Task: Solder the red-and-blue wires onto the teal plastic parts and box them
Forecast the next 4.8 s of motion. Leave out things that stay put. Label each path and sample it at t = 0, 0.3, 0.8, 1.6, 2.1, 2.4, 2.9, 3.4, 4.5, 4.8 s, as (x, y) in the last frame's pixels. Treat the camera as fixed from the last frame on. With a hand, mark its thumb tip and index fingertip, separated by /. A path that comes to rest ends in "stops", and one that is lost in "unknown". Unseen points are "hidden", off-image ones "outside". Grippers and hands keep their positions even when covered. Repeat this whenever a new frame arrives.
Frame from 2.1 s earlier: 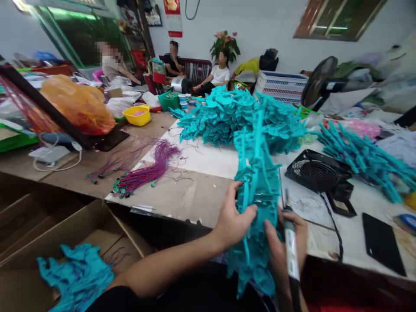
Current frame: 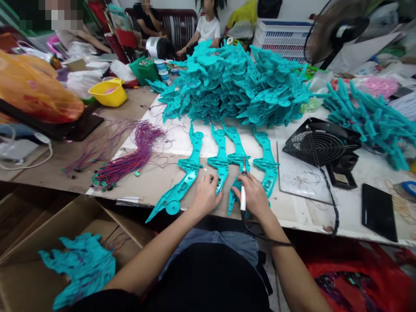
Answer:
white soldering iron: (244, 192) (248, 194) (256, 193) (261, 150) (230, 143) (220, 140) (205, 136) (209, 144) (229, 192) (231, 203)
red-and-blue wire: hidden hidden hidden (201, 48) (169, 149) (192, 154) (187, 148) (191, 157) (194, 162) (197, 163)
left hand: (220, 189)/(219, 176) (224, 183)/(223, 170) (189, 95)/(184, 82) (175, 37)/(184, 50) (135, 158)/(149, 166) (177, 177)/(183, 180) (183, 170)/(188, 173) (181, 167)/(188, 171) (192, 176)/(190, 178) (195, 178)/(194, 179)
right hand: (234, 188)/(236, 180) (239, 185)/(241, 178) (244, 181)/(246, 177) (235, 138)/(252, 126) (203, 149)/(211, 141) (207, 137)/(208, 138) (196, 129)/(193, 132) (197, 145)/(193, 139) (213, 181)/(211, 172) (216, 189)/(211, 183)

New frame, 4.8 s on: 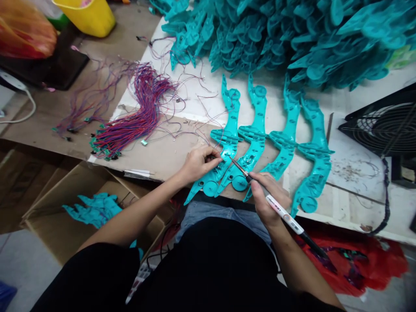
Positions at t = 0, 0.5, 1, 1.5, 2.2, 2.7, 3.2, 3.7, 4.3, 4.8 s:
white soldering iron: (276, 205) (271, 208) (268, 207) (269, 207) (273, 209) (284, 208) (385, 239) (387, 218) (392, 219) (354, 218)
red-and-blue wire: (224, 139) (226, 141) (225, 141) (226, 141) (226, 141) (224, 142) (214, 152) (216, 156) (217, 159) (208, 151)
left hand: (221, 159)/(219, 159) (221, 158)/(219, 159) (220, 158)/(219, 159) (221, 159)/(219, 159) (221, 159)/(219, 160) (221, 158)/(222, 157) (209, 157)/(209, 160) (208, 160)/(214, 153) (210, 161)/(209, 158) (214, 162)/(214, 163)
right hand: (252, 181)/(248, 172) (248, 183)/(244, 176) (246, 185)/(241, 177) (246, 184)/(241, 176) (251, 185)/(246, 177) (262, 181)/(260, 171) (371, 205)/(364, 194) (381, 192)/(369, 185) (385, 192)/(373, 185) unknown

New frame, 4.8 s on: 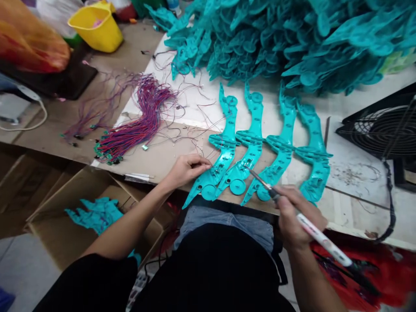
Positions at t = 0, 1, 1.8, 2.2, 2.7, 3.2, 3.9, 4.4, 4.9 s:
white soldering iron: (355, 223) (255, 217) (272, 195) (265, 181) (269, 184) (274, 182) (267, 169) (270, 160) (268, 165)
teal plastic part: (224, 142) (224, 142) (224, 142) (224, 142) (224, 142) (230, 138) (221, 128) (217, 128) (217, 128)
red-and-blue wire: (205, 154) (203, 155) (205, 154) (193, 149) stops
left hand: (211, 166)/(212, 167) (211, 168)/(210, 170) (211, 169)/(211, 171) (211, 168)/(211, 166) (207, 108)/(203, 106) (240, 110)/(239, 107) (229, 103)/(228, 98) (143, 89)/(149, 91) (157, 141)/(157, 143)

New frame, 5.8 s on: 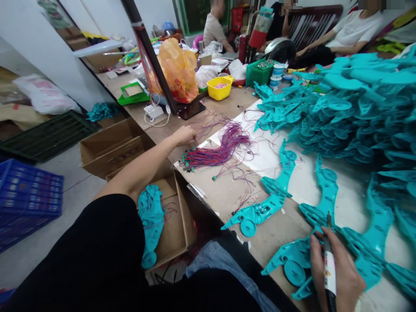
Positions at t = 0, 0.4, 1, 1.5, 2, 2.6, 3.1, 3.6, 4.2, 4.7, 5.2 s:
white soldering iron: (330, 267) (326, 268) hidden hidden (349, 236) outside outside outside outside outside (361, 285)
red-and-blue wire: (208, 127) (206, 118) hidden (395, 282) (315, 226) (317, 222) (316, 223) (317, 224) (317, 224) (316, 223) (321, 228)
left hand: (193, 141)/(195, 141) (195, 96)/(201, 101) unknown

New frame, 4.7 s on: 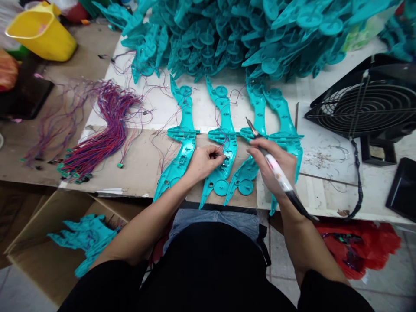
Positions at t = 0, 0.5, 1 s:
white soldering iron: (274, 166) (250, 153) (261, 185)
left hand: (224, 156)/(223, 158) (222, 156)/(221, 141) (218, 163)/(219, 166)
right hand: (249, 150)/(249, 140) (232, 144)/(227, 133) (234, 170)/(231, 154)

